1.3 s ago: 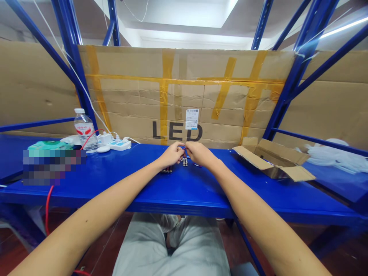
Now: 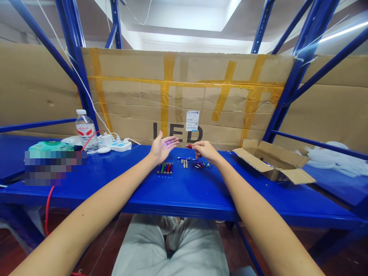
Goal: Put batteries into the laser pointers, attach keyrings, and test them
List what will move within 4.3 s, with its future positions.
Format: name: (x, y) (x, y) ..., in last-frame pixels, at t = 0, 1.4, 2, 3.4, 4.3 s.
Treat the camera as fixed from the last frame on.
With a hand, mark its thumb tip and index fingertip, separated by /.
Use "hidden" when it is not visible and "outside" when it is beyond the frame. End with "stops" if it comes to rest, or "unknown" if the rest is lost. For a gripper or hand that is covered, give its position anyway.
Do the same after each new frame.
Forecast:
left hand: (163, 130)/(177, 136) (163, 131)/(178, 137) (163, 131)/(178, 138) (164, 131)/(179, 138) (186, 150)/(187, 149)

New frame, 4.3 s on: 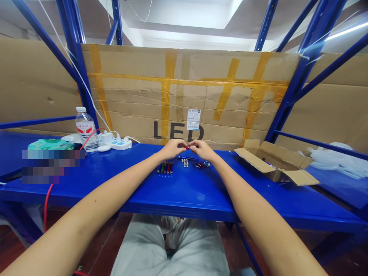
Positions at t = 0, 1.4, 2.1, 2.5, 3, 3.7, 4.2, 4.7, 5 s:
red laser pointer: (187, 147) (171, 168) hidden hidden hidden hidden hidden hidden hidden
left hand: (187, 149)/(188, 148) (171, 160)/(172, 161) (183, 162)/(184, 163) (185, 165)/(186, 167) (181, 165)/(184, 168) (188, 151)/(192, 152) (184, 163)/(184, 164) (178, 164)/(180, 166) (182, 160)/(182, 160)
right hand: (191, 148)/(188, 146) (173, 166)/(170, 170) (201, 161)/(197, 156) (200, 160)/(196, 156) (198, 162)/(195, 161) (192, 159)/(192, 157) (195, 160)/(193, 157) stops

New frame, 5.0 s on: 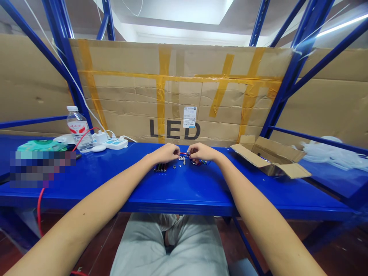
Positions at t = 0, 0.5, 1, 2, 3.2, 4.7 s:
purple laser pointer: (189, 154) (188, 152) (189, 154) (188, 154) (186, 145) (185, 145)
small laser pointer end cap: (174, 167) (174, 167) (174, 167) (174, 167) (180, 144) (182, 144)
left hand: (179, 157)/(179, 158) (185, 149)/(188, 150) (180, 164)/(179, 164) (182, 153)/(186, 155) (182, 145)/(181, 147) (182, 145)/(183, 146)
right hand: (192, 158)/(189, 156) (192, 157)/(189, 155) (193, 158)/(190, 156) (192, 159)/(190, 158) (185, 147)/(187, 146) (185, 147)/(185, 149)

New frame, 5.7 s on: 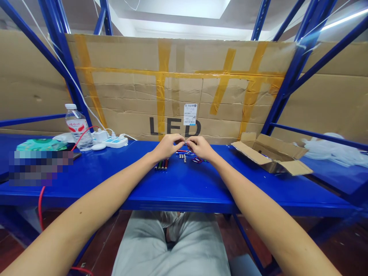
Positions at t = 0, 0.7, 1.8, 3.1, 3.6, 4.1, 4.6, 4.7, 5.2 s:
purple laser pointer: (186, 142) (187, 142) (176, 139) (187, 142) (183, 142) (188, 140) stops
left hand: (184, 143)/(186, 144) (188, 152)/(189, 139) (184, 141)/(184, 138) (184, 146)/(185, 145) (183, 143)/(183, 142) (164, 122)/(181, 131) stops

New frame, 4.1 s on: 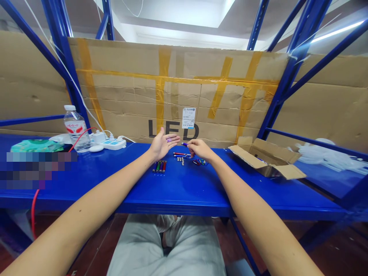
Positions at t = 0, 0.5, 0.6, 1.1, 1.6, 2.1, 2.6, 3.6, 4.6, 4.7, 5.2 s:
purple laser pointer: (186, 143) (186, 144) (186, 144) (187, 145) (187, 145) (188, 144) (188, 144) (183, 143) (180, 153) (170, 162) (170, 164)
left hand: (163, 126)/(179, 134) (163, 126)/(179, 134) (163, 126)/(179, 134) (164, 126)/(180, 135) (163, 126)/(180, 134) (164, 126)/(180, 135) (164, 127)/(179, 136) (178, 145)/(181, 144) (169, 151)/(170, 151) (165, 155)/(167, 155) (168, 164)/(167, 163)
right hand: (187, 146)/(187, 147) (188, 146)/(188, 148) (188, 146)/(188, 149) (189, 146)/(187, 148) (189, 146)/(186, 148) (189, 145)/(187, 148) (189, 143)/(189, 147) (187, 145)/(185, 144) (182, 151)/(176, 152) (175, 160)/(168, 162) (178, 174)/(177, 173)

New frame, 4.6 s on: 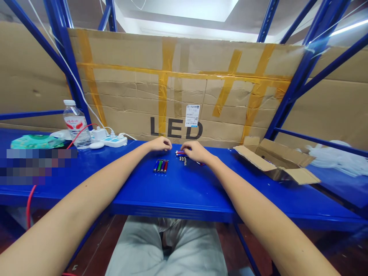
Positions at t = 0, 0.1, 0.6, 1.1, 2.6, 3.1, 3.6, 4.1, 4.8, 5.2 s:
purple laser pointer: (182, 152) (172, 161) (172, 164) hidden hidden hidden hidden hidden hidden hidden
pink laser pointer: hidden hidden hidden (199, 154) (189, 154) stops
left hand: (172, 150)/(173, 150) (167, 154)/(169, 155) (170, 164)/(169, 163) (187, 163)/(187, 165) (186, 153)/(187, 154) (184, 159)/(185, 159) (184, 156)/(185, 157) (186, 154)/(188, 154) (187, 154)/(188, 155) (188, 154)/(191, 155)
right hand: (185, 150)/(179, 152) (177, 159)/(170, 161) (180, 174)/(179, 174) (201, 158)/(200, 158) (193, 162)/(191, 161) stops

